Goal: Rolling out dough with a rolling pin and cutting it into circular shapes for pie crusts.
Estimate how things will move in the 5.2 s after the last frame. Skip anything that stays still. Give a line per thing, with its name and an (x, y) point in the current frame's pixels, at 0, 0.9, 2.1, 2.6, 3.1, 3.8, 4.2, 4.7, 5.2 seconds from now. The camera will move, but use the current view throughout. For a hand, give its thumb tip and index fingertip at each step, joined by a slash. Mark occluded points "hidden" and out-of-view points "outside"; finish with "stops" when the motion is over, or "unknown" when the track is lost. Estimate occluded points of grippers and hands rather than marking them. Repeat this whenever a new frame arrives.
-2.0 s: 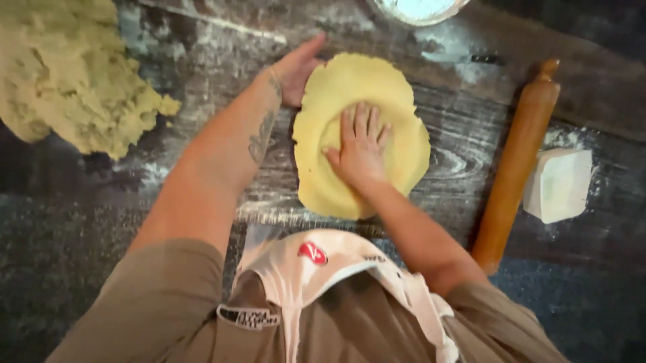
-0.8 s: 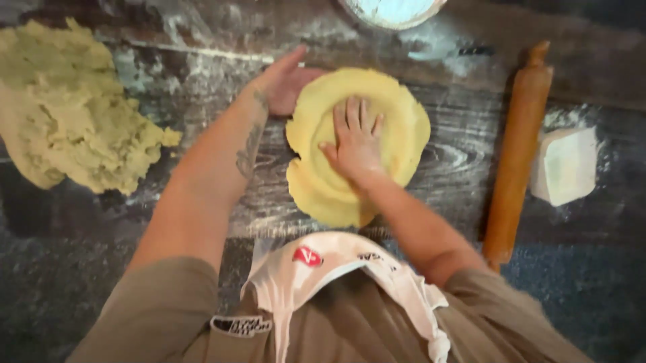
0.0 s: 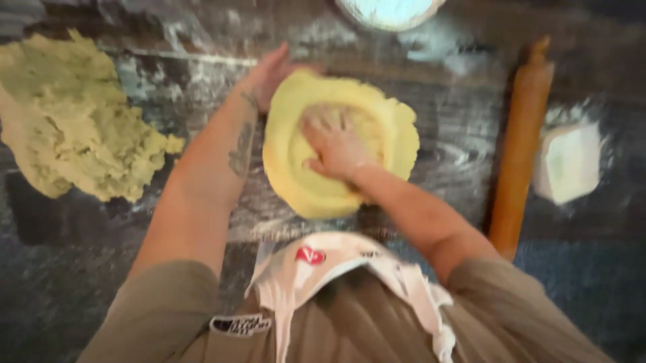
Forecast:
dough-lined pie tin: (339, 143) (343, 131) (337, 123) (332, 130) (329, 140) (332, 131) (334, 132) stops
black-handled knife: (461, 49) (461, 49) (312, 229) (295, 232) (305, 231) (319, 225) (327, 227) (337, 225) (366, 216)
left hand: (287, 41)/(326, 70) (268, 74)/(307, 81) (299, 172)/(298, 165) (298, 174)/(298, 169) (292, 181)/(295, 177) (365, 170)/(360, 120) (358, 170)/(358, 120) stops
right hand: (306, 158)/(303, 119) (402, 83)/(406, 58) (329, 204)/(330, 199) (314, 207)/(314, 202) (322, 209)/(320, 204) (330, 209)/(328, 204) (334, 210)/(333, 207) (348, 210)/(345, 208) (369, 205)/(367, 200)

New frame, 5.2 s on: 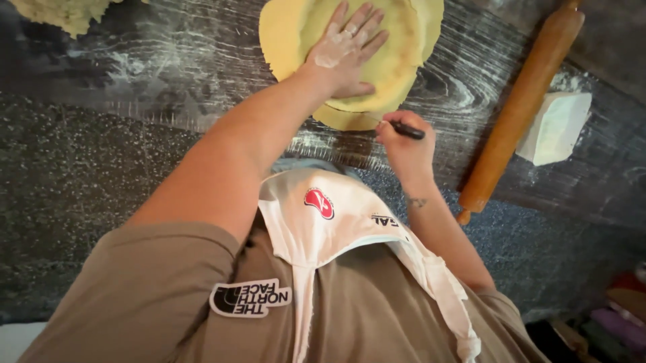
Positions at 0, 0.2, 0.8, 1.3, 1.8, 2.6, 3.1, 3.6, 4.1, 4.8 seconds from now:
dough-lined pie tin: (358, 45) (357, 40) (357, 43) (357, 39) (354, 38) (354, 41) (345, 46) (336, 55) (328, 63) (313, 61)
black-handled knife: (395, 124) (404, 121) (419, 113) (429, 92) (442, 52) outside outside outside outside outside
left hand: (375, 91)/(388, 32) (375, 91)/(387, 33) (376, 91)/(387, 31) (378, 90)/(388, 29) (378, 89)/(387, 30) (375, 94)/(390, 35) (376, 74)/(378, 18) (376, 74)/(363, 6) (357, 92)/(366, 26) (348, 88)/(344, 20)
right hand: (384, 125)/(382, 122) (391, 124)/(389, 120) (413, 109)/(409, 106) (429, 93)/(417, 90) (445, 59)/(430, 52) (441, 3)/(428, 7) outside/(423, 8) (415, 1)/(402, 12) outside/(370, 10) outside/(349, 5)

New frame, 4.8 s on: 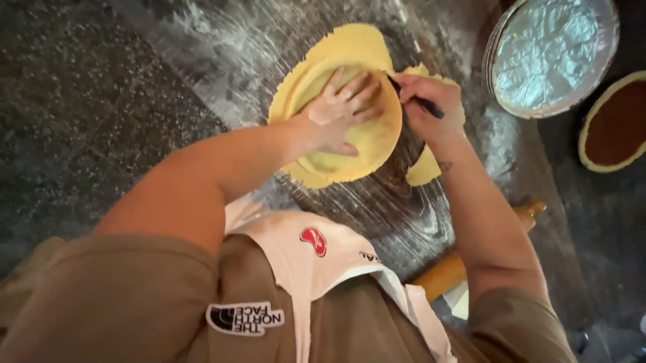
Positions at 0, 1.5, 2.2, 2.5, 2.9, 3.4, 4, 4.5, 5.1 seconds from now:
dough-lined pie tin: (342, 117) (361, 145) (362, 212) (341, 264) (362, 301) outside (565, 311) hidden hidden
black-handled knife: (415, 97) (358, 18) stops
yellow dough trimmings: hidden (414, 78) (414, 78) (414, 78) (414, 78) (414, 78) (414, 78) (376, 67) (331, 139)
left hand: (355, 156)/(385, 106) (340, 123)/(343, 83) (401, 196)/(413, 200) (389, 247)/(393, 254) (427, 278)/(427, 287) (435, 191)/(432, 195) (276, 146)/(271, 143) (273, 99)/(250, 80) (345, 144)/(339, 139)
right hand: (415, 97)/(400, 100) (413, 171)/(422, 141) (338, 241)/(331, 228) (377, 256)/(373, 237) (479, 322)/(478, 290) outside (528, 333)/(518, 329) (421, 101)/(449, 80) (351, 147)/(349, 143)

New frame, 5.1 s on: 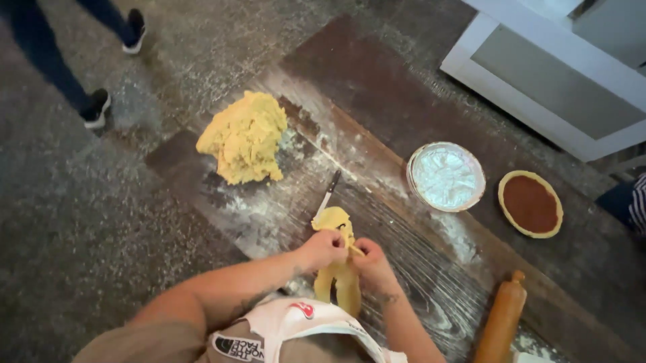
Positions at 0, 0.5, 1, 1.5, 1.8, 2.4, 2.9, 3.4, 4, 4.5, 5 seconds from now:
black-handled knife: (328, 194) (328, 194) (328, 194) (328, 194) (328, 194) (328, 194) (371, 196) (446, 325) stops
yellow dough trimmings: (338, 257) (333, 244) (352, 234) (352, 234) (352, 234) (341, 244) (343, 254) (344, 254) (345, 260) (327, 229) (316, 248)
left hand: (348, 254)/(344, 253) (293, 232)/(293, 220) (248, 164)/(255, 118) (251, 158)/(256, 128) (249, 155)/(256, 125) (318, 237)/(326, 216) (363, 208)/(361, 200) (361, 269)/(361, 261) (344, 281)/(365, 256) (328, 232)/(334, 203) (327, 240)/(330, 221)
right hand: (353, 258)/(352, 256) (336, 232)/(343, 210) (241, 161)/(256, 122) (259, 146)/(268, 134) (273, 150)/(284, 141) (319, 258)/(335, 245) (426, 289)/(430, 279) (441, 336)/(442, 329) (378, 291)/(376, 292) (322, 235)/(337, 230) (424, 214)/(415, 207)

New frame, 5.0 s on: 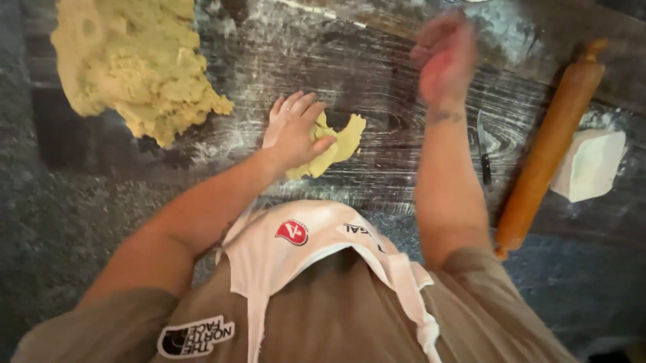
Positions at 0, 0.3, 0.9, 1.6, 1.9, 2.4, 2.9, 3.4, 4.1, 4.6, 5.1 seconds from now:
yellow dough trimmings: (323, 144) (325, 138) (336, 125) (350, 125) (349, 128) (359, 121) (357, 118) (349, 110) (369, 119) (333, 109) (338, 88)
left hand: (333, 137)/(324, 103) (317, 171)/(317, 106) (380, 164)/(388, 127) (225, 116)/(216, 80) (191, 66)/(152, 79) (364, 168)/(375, 138) (382, 149)/(373, 138) (407, 124)/(398, 109) (412, 96)/(399, 92) (331, 116)/(329, 96) (361, 92)/(362, 67)
right hand: (461, 41)/(444, 34) (374, 169)/(382, 162) (420, 139)/(417, 131) (333, 182)/(350, 124) (332, 176)/(349, 125) (384, 153)/(395, 132) (375, 161)/(395, 130) (370, 142)/(386, 130) (430, 127)/(417, 121) (335, 123)/(336, 105) (348, 84)/(348, 84)

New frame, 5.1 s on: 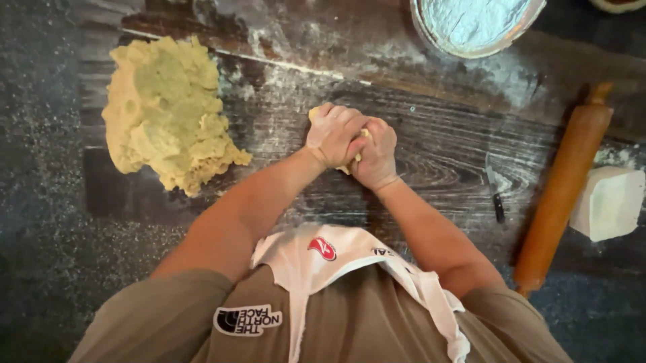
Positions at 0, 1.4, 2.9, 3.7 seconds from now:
yellow dough trimmings: (345, 139) (325, 182) (342, 169) (348, 156)
left hand: (366, 143)/(367, 120) outside/(117, 9) (360, 149)/(360, 139) (351, 176)/(351, 144)
right hand: (353, 140)/(353, 137) (338, 187)/(338, 175) (362, 160)/(360, 139) (344, 170)/(346, 151)

